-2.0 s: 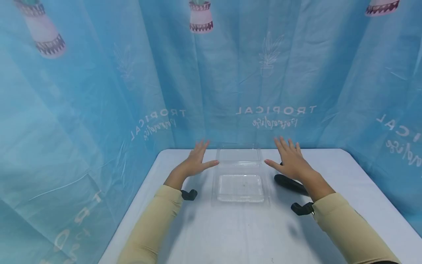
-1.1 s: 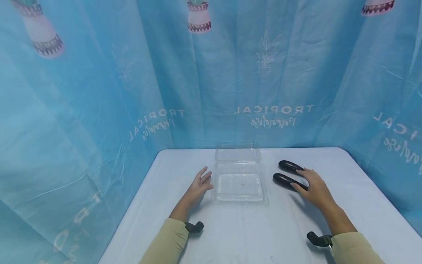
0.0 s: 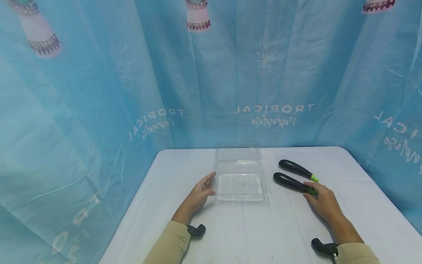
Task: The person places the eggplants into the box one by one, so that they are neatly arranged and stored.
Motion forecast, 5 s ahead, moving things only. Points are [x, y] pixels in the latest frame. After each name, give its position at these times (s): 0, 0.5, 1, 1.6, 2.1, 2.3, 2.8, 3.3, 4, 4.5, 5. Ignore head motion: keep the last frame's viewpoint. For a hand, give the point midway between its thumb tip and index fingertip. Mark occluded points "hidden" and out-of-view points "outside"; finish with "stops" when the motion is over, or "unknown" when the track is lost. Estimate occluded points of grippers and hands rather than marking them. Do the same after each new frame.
dark eggplant with green stem: [293, 183] [293, 183] [293, 177] [268, 156] [241, 162] [238, 163] [234, 166] [235, 170] [236, 173] [240, 176] [240, 176]
right hand: [298, 188] [300, 189] [300, 182] [276, 162] [248, 162] [244, 162] [240, 164] [241, 167] [242, 169] [244, 168] [260, 157]

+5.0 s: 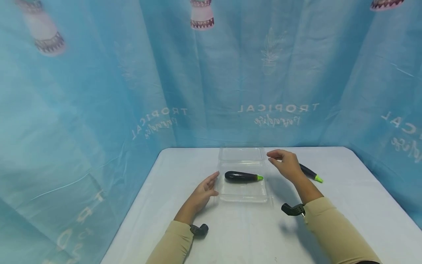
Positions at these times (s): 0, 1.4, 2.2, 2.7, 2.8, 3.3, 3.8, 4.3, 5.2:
dark eggplant with green stem: [307, 172] [301, 169] [301, 160] [286, 148] [282, 147] [252, 160] [243, 179] [243, 186] [244, 193]
right hand: [264, 157] [303, 172] [307, 164] [293, 152] [288, 151] [260, 162] [250, 177] [247, 183] [258, 168]

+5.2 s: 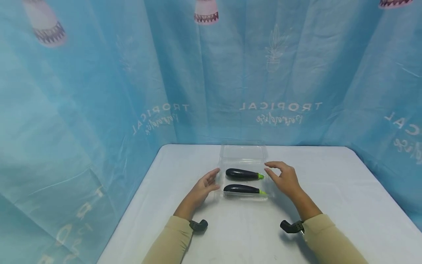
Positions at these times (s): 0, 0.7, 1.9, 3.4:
clear plastic clamshell box: [244, 173] [244, 173] [244, 177] [246, 182]
left hand: [215, 176] [214, 152] [214, 160] [216, 179]
right hand: [260, 167] [265, 159] [266, 163] [267, 181]

